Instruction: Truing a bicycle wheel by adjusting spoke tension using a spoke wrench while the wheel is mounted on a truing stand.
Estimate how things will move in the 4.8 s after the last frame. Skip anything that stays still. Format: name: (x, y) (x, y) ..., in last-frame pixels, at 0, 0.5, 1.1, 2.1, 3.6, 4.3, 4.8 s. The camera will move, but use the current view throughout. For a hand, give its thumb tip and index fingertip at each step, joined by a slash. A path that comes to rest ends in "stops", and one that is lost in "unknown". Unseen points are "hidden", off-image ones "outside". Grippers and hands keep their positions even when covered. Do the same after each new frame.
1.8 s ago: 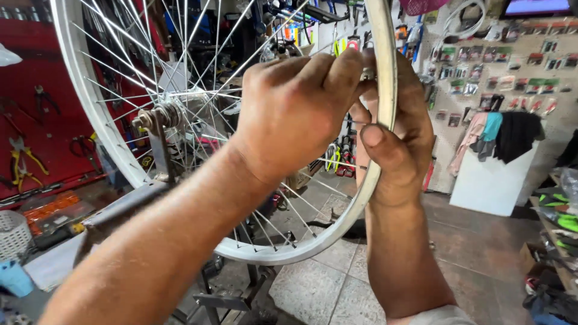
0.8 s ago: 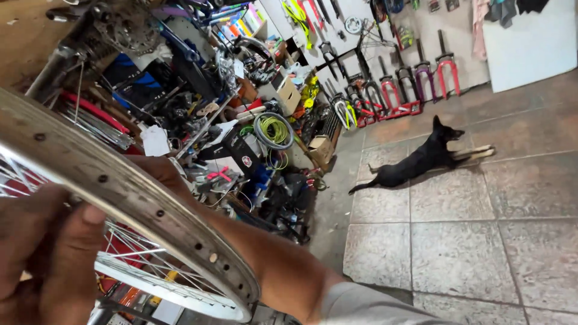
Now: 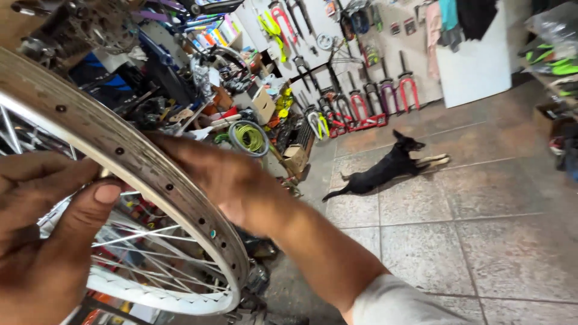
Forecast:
silver spoked bicycle wheel: (126, 212) (165, 211) (169, 210) (52, 231) (31, 225) (26, 231) (58, 225)
round metal spoke wrench: (105, 172) (156, 197) (148, 203) (148, 139) (150, 153) (155, 164) (197, 130)
left hand: (105, 185)/(97, 166) (157, 204)/(178, 178) (174, 218)/(182, 190) (172, 146)/(138, 142) (142, 167)/(176, 170) (174, 175)/(151, 160) (189, 141)/(170, 145)
right hand: (195, 169)/(143, 138) (197, 242)/(197, 146) (210, 255)/(184, 160) (169, 189)/(149, 90) (182, 218)/(164, 129) (200, 225)/(144, 147) (188, 213)/(164, 120)

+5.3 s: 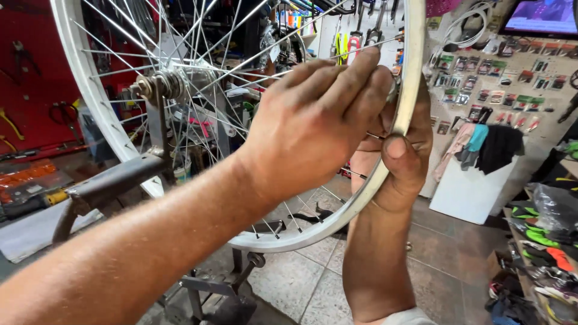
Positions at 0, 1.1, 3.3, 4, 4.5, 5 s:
silver spoked bicycle wheel: (226, 86) (235, 84) (274, 170) (248, 211) (255, 198) (279, 178)
round metal spoke wrench: (391, 90) (380, 75) hidden outside outside outside
left hand: (365, 100)/(383, 73) (381, 92)/(367, 59) unknown
right hand: (392, 145)/(406, 73) (395, 123)/(419, 43) (370, 151)/(362, 110) (259, 190)/(234, 226) (293, 178)/(283, 227) (341, 175)/(350, 187)

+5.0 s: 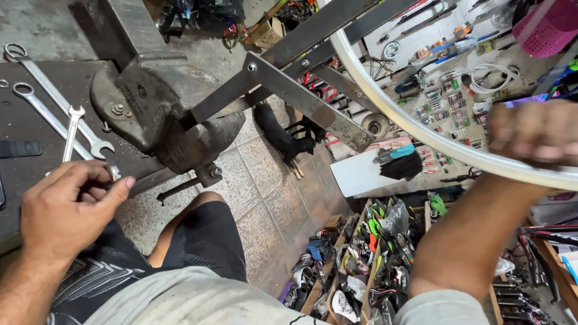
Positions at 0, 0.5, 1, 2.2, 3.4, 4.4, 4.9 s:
silver spoked bicycle wheel: (461, 72) (469, 56) outside outside outside outside outside
round metal spoke wrench: (115, 172) (116, 172) (399, 158) outside outside outside outside
left hand: (128, 181)/(103, 183) (128, 178)/(107, 182) (398, 194)/(389, 168) outside outside outside outside
right hand: outside/(564, 161) (563, 85)/(476, 130) outside outside outside outside outside

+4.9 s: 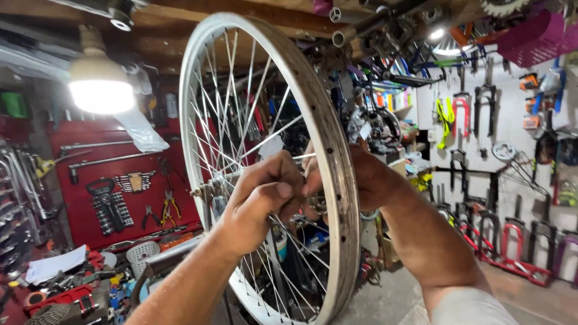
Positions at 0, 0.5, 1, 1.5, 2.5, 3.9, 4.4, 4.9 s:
silver spoked bicycle wheel: (262, 176) (255, 180) (244, 177) (211, 176) (211, 188) (217, 185) (230, 179) (227, 183)
round metal spoke wrench: (314, 200) (314, 200) (316, 199) (303, 204) (283, 155) (279, 159) (295, 165) (305, 165)
left hand: (288, 193)/(290, 199) (288, 197)/(286, 197) (320, 211)/(316, 196) (306, 221)/(309, 199) (288, 159)/(273, 150) (270, 153)/(281, 144) (275, 147)/(301, 159) (284, 173)/(317, 156)
right hand: (319, 218)/(309, 191) (307, 212)/(314, 189) (360, 181)/(327, 169) (308, 187)/(306, 137) (317, 173)/(302, 156) (332, 182)/(333, 145) (335, 150)/(322, 134) (304, 178)/(324, 156)

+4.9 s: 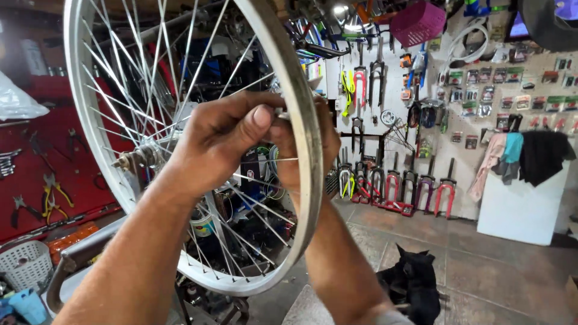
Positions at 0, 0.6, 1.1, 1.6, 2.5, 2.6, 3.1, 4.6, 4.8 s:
silver spoked bicycle wheel: (190, 140) (186, 134) (192, 140) (194, 144) (189, 147) (185, 142) (178, 143) (260, 211) (269, 210)
round metal spoke wrench: (282, 115) (289, 144) (263, 115) (281, 102) (270, 103) (266, 102) (256, 106) outside outside
left hand: (268, 121)/(288, 106) (292, 146)/(294, 120) (276, 132)/(258, 84) (280, 98)/(265, 75) (265, 99)/(261, 90) (267, 89)/(256, 93) (265, 125)/(261, 101) outside outside
right hand: (277, 128)/(291, 108) (306, 178)/(284, 161) (299, 153)/(276, 111) (299, 146)/(275, 103) (283, 158)/(288, 90) (281, 154)/(286, 102) (275, 152)/(272, 100) (303, 223)/(294, 220) (261, 213)/(244, 257)

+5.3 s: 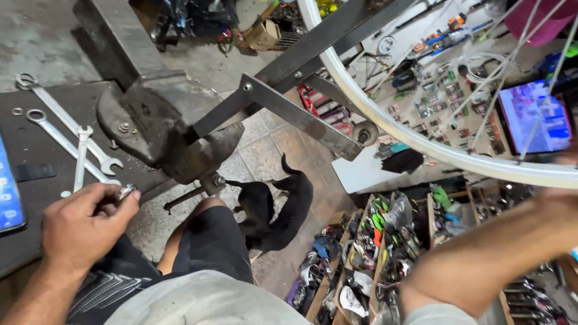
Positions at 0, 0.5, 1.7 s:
silver spoked bicycle wheel: (451, 75) (463, 83) (463, 83)
round metal spoke wrench: (126, 191) (128, 195) (135, 202)
left hand: (133, 195)/(119, 191) (138, 198)/(126, 195) (143, 202)/(131, 199)

